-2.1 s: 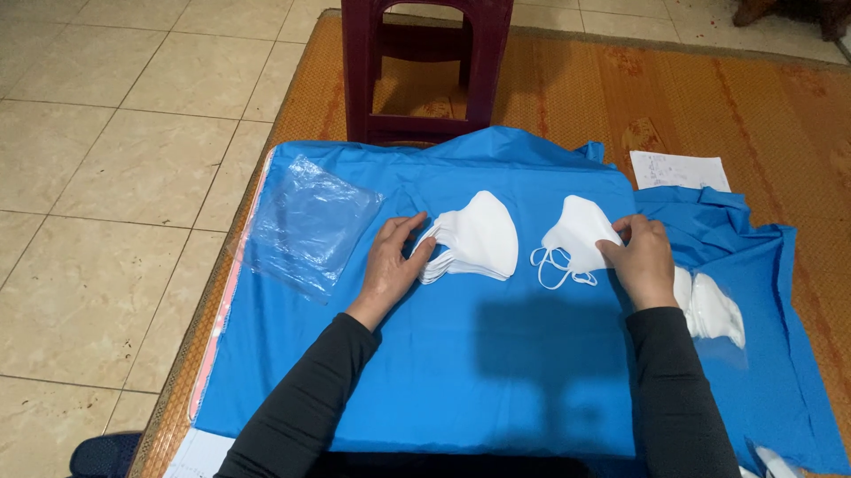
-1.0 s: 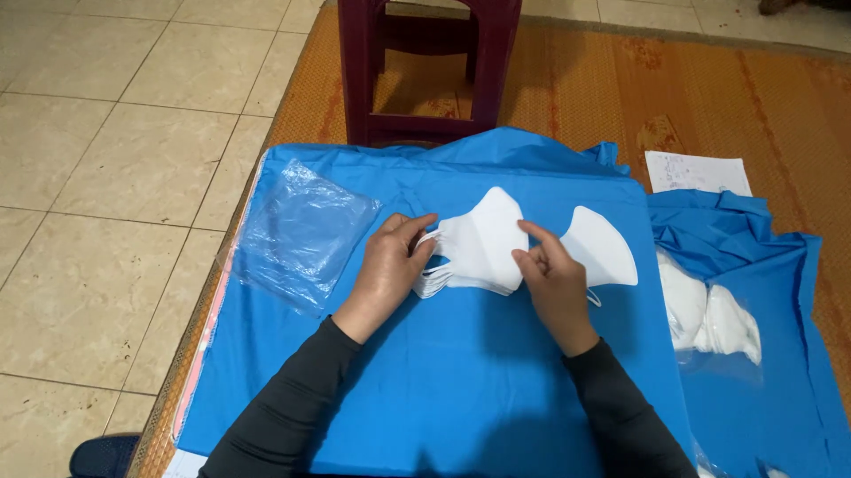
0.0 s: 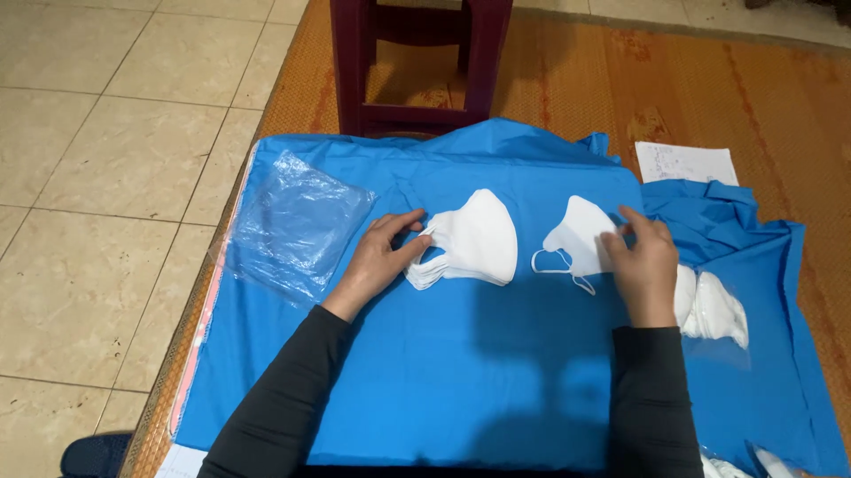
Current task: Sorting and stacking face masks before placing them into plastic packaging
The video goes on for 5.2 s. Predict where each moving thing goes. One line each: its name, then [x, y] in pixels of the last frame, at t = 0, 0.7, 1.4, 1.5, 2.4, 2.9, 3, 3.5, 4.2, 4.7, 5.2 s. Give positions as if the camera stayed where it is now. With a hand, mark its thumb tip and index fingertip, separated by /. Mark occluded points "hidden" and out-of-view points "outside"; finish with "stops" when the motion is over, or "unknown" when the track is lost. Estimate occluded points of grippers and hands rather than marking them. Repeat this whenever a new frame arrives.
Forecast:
stack of white face masks: [473, 242] [473, 243] [471, 243] [471, 246] [473, 244] [489, 250] [480, 254] [482, 249] [468, 285] [461, 295] [464, 301]
single white face mask: [582, 238] [586, 223] [478, 234] [476, 240] [478, 237] hidden hidden hidden hidden hidden hidden
clear plastic bag: [298, 226] [298, 226] [298, 226] [298, 226] [298, 226] [298, 226] [298, 226] [298, 226] [298, 226] [298, 226] [370, 220]
left hand: [429, 241]/[424, 212] [436, 241]/[434, 203] [420, 239]/[421, 207] [415, 240]/[419, 210] [479, 237]/[452, 221] [471, 277]/[474, 232] [467, 277]/[466, 233] [476, 271]/[467, 239] [420, 328]/[419, 292] [291, 246]/[305, 224] [344, 239]/[350, 217]
right hand: [604, 234]/[623, 210] [618, 239]/[613, 249] [513, 246]/[513, 219] [508, 249]/[509, 223] [498, 251]/[526, 226] [488, 266]/[517, 207] [488, 276]/[500, 212] [488, 287]/[502, 215] [492, 287]/[509, 214] [485, 294]/[493, 232] [485, 300]/[487, 234]

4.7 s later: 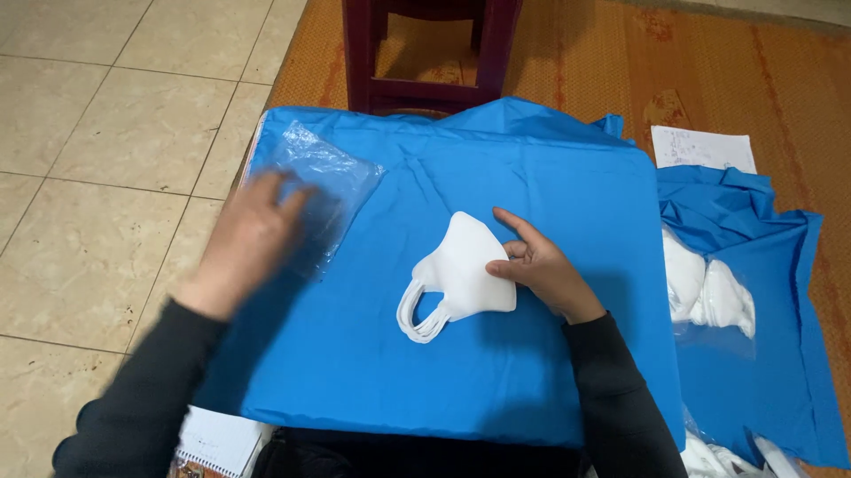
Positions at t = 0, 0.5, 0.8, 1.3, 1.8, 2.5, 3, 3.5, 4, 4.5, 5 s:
stack of white face masks: [465, 270] [468, 275] [460, 271] [458, 266] [455, 264] [456, 247] [450, 252] [454, 234] [460, 209] [454, 194] [458, 196]
clear plastic bag: [312, 197] [377, 193] [447, 195] [456, 181] [455, 189] [453, 185] [463, 187] [462, 191] [456, 197] [448, 208] [452, 216]
left hand: [298, 214]/[312, 193] [350, 212]/[357, 189] [432, 221]/[431, 203] [442, 208]/[440, 194] [435, 215]/[413, 174] [422, 236]/[437, 234] [438, 249]/[439, 238] [427, 219]/[437, 234] [426, 245]/[440, 239] [432, 276]/[448, 270] [433, 246]/[443, 203]
right hand: [489, 268]/[499, 208] [489, 274]/[493, 209] [482, 270]/[488, 208] [476, 261]/[483, 210] [477, 251]/[465, 230] [485, 239]/[479, 219] [475, 296]/[467, 226] [496, 245]/[466, 213] [491, 220]/[447, 186] [470, 220]/[439, 177] [474, 257]/[464, 218]

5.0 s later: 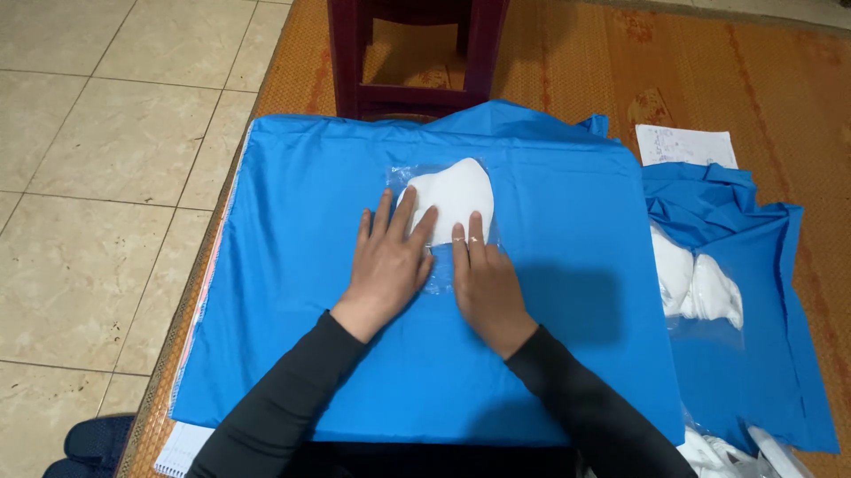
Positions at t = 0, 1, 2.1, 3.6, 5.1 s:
stack of white face masks: [714, 291] [714, 291] [714, 291] [714, 291] [740, 314]
clear plastic bag: [713, 305] [713, 305] [713, 305] [713, 305] [750, 317]
left hand: [427, 254]/[435, 211] [427, 253]/[430, 234] [422, 266]/[420, 262] [435, 280]/[449, 260] [408, 274]/[424, 259]
right hand: [468, 263]/[457, 225] [466, 287]/[468, 252] [484, 252]/[484, 249] unknown

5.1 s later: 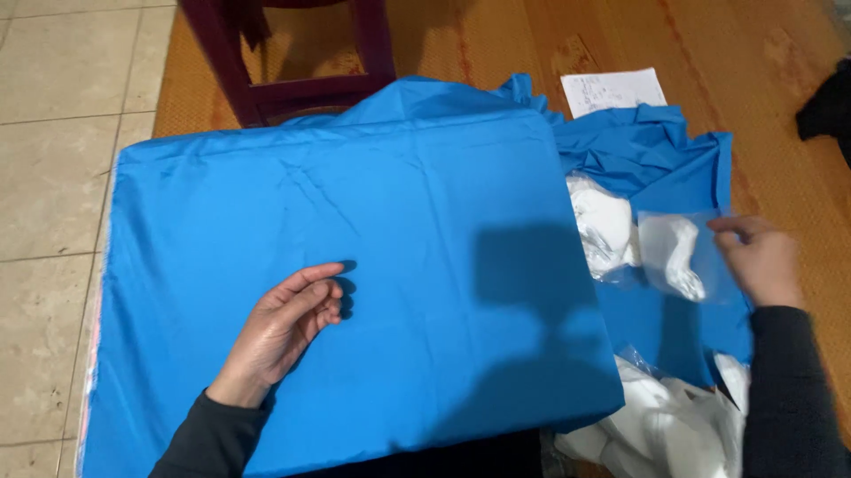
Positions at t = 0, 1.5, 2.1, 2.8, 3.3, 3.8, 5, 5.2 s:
stack of white face masks: [673, 256] [366, 232] [484, 184] [464, 196] [491, 189] [495, 196] stops
clear plastic bag: [685, 256] [375, 189] [260, 231] stops
large blue cloth: [348, 285] [348, 285] [348, 285] [361, 286] [366, 285] [387, 279] [382, 283] [381, 283]
left hand: [324, 286]/[342, 266] [328, 149]/[325, 149] [230, 160]/[204, 144] [118, 244]/[109, 252] [147, 207]/[137, 186] [155, 166]/[157, 153] [101, 170]/[96, 178] [102, 170]/[83, 201]
right hand: [722, 236]/[711, 223] [379, 254]/[394, 194] [515, 189]/[532, 147] [505, 192]/[534, 158] [525, 183]/[550, 149] [526, 195]/[553, 161] [523, 203]/[550, 165] [518, 204]/[545, 166]

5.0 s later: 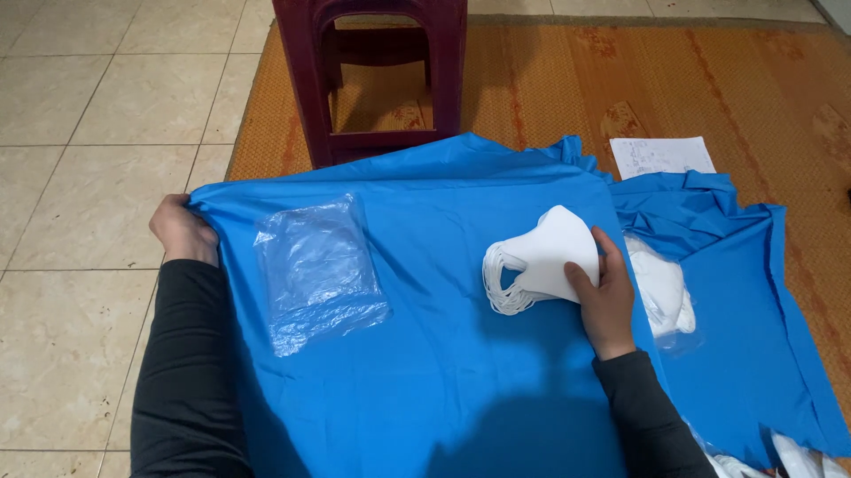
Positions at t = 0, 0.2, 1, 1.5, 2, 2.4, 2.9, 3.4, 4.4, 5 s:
stack of white face masks: [548, 258] [549, 257] [553, 265] [554, 275] [550, 282] [549, 288] [548, 291] [526, 290] stops
large blue cloth: [425, 325] [426, 326] [439, 328] [440, 327] [437, 338] [434, 335] [434, 333] [441, 332] [455, 311] [457, 313]
left hand: [184, 197]/[178, 204] [186, 198]/[166, 224] [242, 176]/[239, 181] [283, 195]/[290, 183] [279, 196]/[273, 205] [288, 179]/[288, 184] [281, 170]/[280, 172] [289, 177]/[313, 175] [301, 192]/[306, 193] [266, 174]/[265, 175]
right hand: [575, 263]/[602, 229] [571, 264]/[597, 229] [570, 260]/[596, 224] [566, 264]/[595, 232] [564, 267]/[591, 238] [562, 273]/[588, 244] [561, 276]/[587, 246] [544, 222]/[564, 162] [426, 56]/[451, 18] [426, 57]/[452, 21]

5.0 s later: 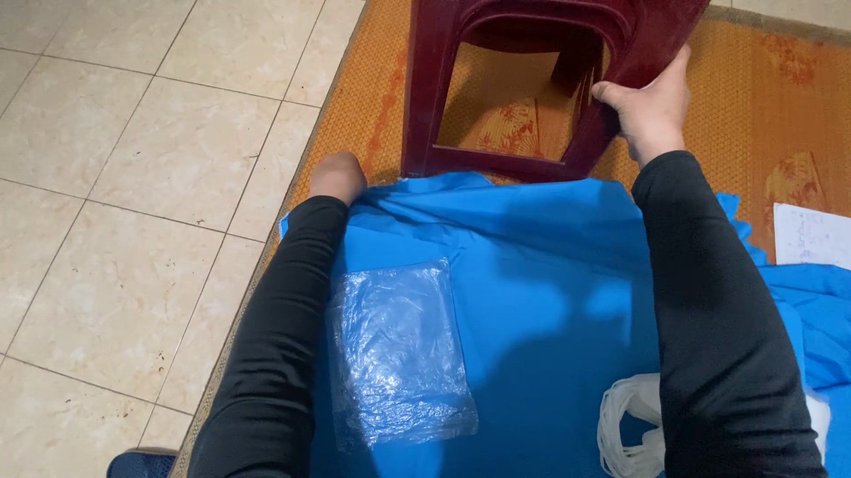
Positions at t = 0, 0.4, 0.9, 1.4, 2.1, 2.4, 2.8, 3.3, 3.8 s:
stack of white face masks: [636, 422] [636, 422] [636, 422] [636, 422] [649, 353] [692, 367] [734, 402] [778, 446] [778, 446]
clear plastic bag: [399, 353] [399, 353] [399, 353] [399, 353] [383, 335] [358, 317] [378, 324] [361, 360] [361, 360]
large blue cloth: [532, 382] [528, 380] [512, 375] [497, 373] stops
dark red plastic stool: [528, 72] [525, 73] [524, 77] [507, 90] stops
single white face mask: hidden hidden hidden hidden hidden hidden hidden [726, 330] [663, 426]
left hand: [354, 181]/[352, 178] [337, 179]/[335, 176] [313, 158]/[305, 154] [311, 186]/[294, 156] [383, 334]/[347, 253] [383, 315]/[363, 253] [391, 299]/[365, 258] [476, 359]/[489, 342] [475, 393]/[480, 353]
right hand: [597, 87]/[653, 44] [592, 87]/[650, 40] [593, 85]/[656, 33] [690, 283]/[761, 226] [662, 356]/[729, 320] [693, 350]/[758, 326] [737, 355]/[782, 339] [754, 358]/[791, 358] [706, 477]/[726, 438]

